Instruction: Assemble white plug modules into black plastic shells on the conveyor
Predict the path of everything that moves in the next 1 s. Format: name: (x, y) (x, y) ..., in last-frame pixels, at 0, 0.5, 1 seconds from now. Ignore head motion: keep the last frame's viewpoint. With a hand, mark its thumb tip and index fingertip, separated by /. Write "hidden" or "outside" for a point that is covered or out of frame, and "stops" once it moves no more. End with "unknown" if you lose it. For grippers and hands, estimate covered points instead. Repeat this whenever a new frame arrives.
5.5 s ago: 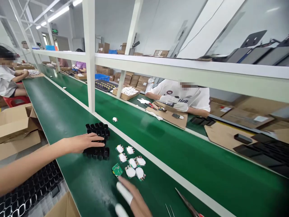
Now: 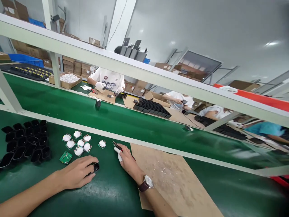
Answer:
white plug module: (102, 144) (101, 152) (105, 158)
left hand: (93, 172)/(91, 174) (90, 169)/(88, 170) (96, 168)/(99, 155)
right hand: (124, 157)/(114, 149) (104, 153)/(99, 144) (108, 163)/(105, 153)

